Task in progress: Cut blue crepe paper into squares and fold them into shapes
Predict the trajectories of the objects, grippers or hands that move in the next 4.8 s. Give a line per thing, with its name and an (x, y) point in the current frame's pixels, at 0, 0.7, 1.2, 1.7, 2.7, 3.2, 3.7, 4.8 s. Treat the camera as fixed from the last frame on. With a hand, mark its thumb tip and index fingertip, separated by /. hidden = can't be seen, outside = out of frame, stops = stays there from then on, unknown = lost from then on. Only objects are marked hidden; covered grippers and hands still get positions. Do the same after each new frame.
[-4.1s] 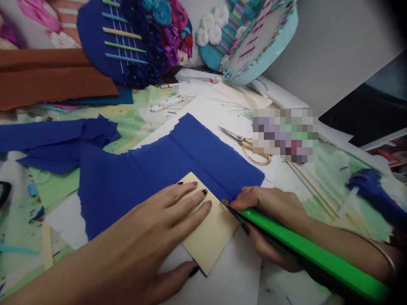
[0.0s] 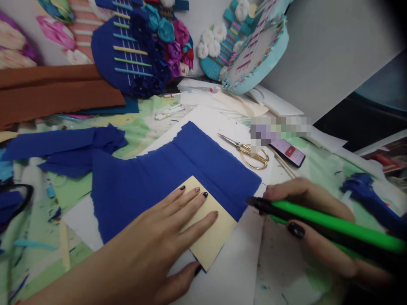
green utility knife: hidden (189, 149) (194, 149) (198, 151) (200, 157) (200, 157) (201, 156) (199, 153)
left hand: (188, 256)/(220, 217) (194, 247)/(212, 212) (202, 292)/(214, 215) (197, 286)/(214, 218) (196, 241)/(213, 212) stops

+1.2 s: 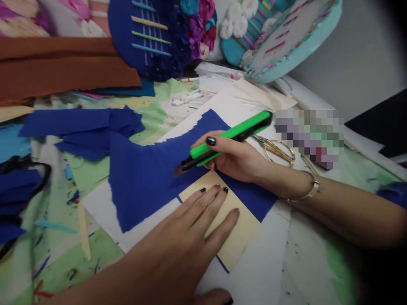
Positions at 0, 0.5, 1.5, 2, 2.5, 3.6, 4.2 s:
green utility knife: (227, 141) (232, 143) (233, 151) (232, 150) (233, 150) (232, 146) (233, 146)
left hand: (223, 295)/(238, 215) (216, 287)/(238, 219) (220, 242)/(237, 212) (220, 244)/(237, 212) (218, 242)/(237, 211) (220, 244)/(236, 213) (226, 254)/(235, 210)
right hand: (207, 141)/(202, 148) (209, 144)/(209, 148) (209, 162)/(208, 164) (206, 165)/(208, 166) (206, 164)/(207, 165) (209, 158)/(210, 162) (209, 157)/(213, 161)

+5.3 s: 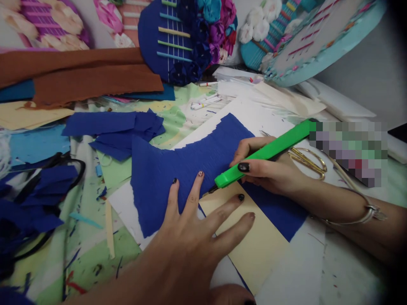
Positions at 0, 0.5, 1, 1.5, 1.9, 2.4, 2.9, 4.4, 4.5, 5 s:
left hand: (243, 298)/(254, 218) (238, 296)/(254, 220) (236, 294)/(254, 220) (239, 297)/(257, 221) (237, 294)/(255, 221) stops

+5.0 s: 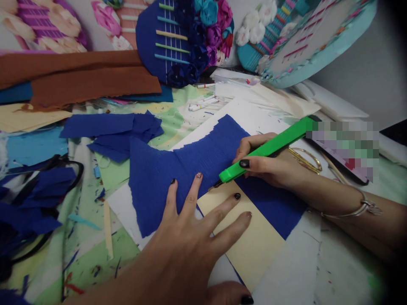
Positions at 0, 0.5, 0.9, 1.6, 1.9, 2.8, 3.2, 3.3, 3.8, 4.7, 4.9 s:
green utility knife: (266, 150) (265, 150) (267, 148) (272, 150) (269, 148) (273, 148) (275, 147) (274, 147) (277, 146) (282, 142) (282, 142)
left hand: (235, 290)/(254, 218) (236, 290)/(252, 218) (238, 289)/(254, 219) (236, 288)/(253, 221) (236, 286)/(252, 221) (237, 287)/(251, 220) (235, 285)/(250, 218) (234, 284)/(250, 218) (233, 282)/(249, 218) (235, 286)/(251, 219) (233, 283)/(248, 218)
right hand: (238, 163)/(241, 165) (238, 164)/(239, 165) (239, 163)/(241, 165) (242, 164)/(242, 165) (245, 160)/(244, 163) (245, 161)/(246, 163) (247, 159)/(248, 162) (247, 160)/(248, 162) (249, 157)/(250, 160) (255, 153)/(257, 157) (256, 153)/(258, 156)

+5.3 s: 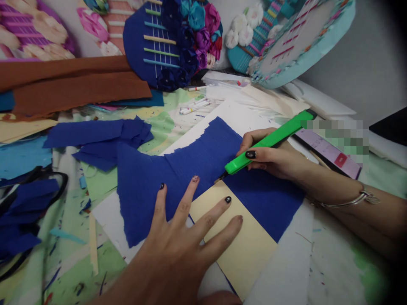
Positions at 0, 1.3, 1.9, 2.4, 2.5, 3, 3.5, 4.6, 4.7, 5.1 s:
green utility knife: (268, 143) (270, 143) (270, 143) (270, 143) (271, 142) (272, 140) (271, 139) (271, 132) (272, 134) (297, 133)
left hand: (233, 289)/(241, 221) (229, 290)/(240, 222) (230, 290)/(240, 221) (229, 288)/(240, 221) (229, 288)/(241, 221) (231, 291)/(242, 224) (231, 291)/(241, 222) outside/(247, 225) outside/(247, 225) (307, 280)/(247, 218)
right hand: (245, 153)/(248, 157) (246, 155)/(246, 157) (246, 154)/(247, 156) (246, 155)/(248, 155) (247, 154)/(248, 155) (249, 152)/(252, 154) (249, 150)/(255, 153) (259, 127)/(234, 132) (258, 136)/(235, 133) (256, 147)/(261, 156)

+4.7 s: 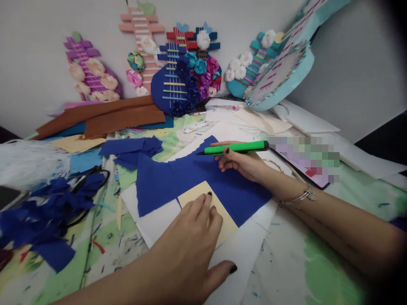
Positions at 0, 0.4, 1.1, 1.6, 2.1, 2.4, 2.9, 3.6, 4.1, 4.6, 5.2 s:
green utility knife: (235, 148) (244, 148) (215, 169) (224, 179) (238, 176) (222, 185) (265, 174) (259, 175) (260, 179) (246, 217) (231, 258)
pale yellow card template: (211, 216) (211, 216) (211, 216) (211, 216) (211, 216) (202, 223) (196, 228) (200, 220) (201, 216) (200, 214) (202, 218)
left hand: (237, 264)/(219, 213) (253, 252)/(221, 210) (241, 250)/(220, 203) (195, 210)/(199, 217) (192, 196)/(193, 186) (191, 197)/(190, 186) (188, 202)/(184, 188) (190, 214)/(202, 190) (193, 207)/(201, 181) (192, 202)/(201, 190) (191, 201)/(200, 190)
right hand: (222, 149)/(214, 147) (219, 156)/(223, 162) (181, 181)/(191, 176) (203, 171)/(202, 160) (220, 161)/(218, 156) (203, 182)/(205, 174) (243, 155)/(242, 146) (230, 159)/(231, 153) (229, 158)/(231, 150) unknown

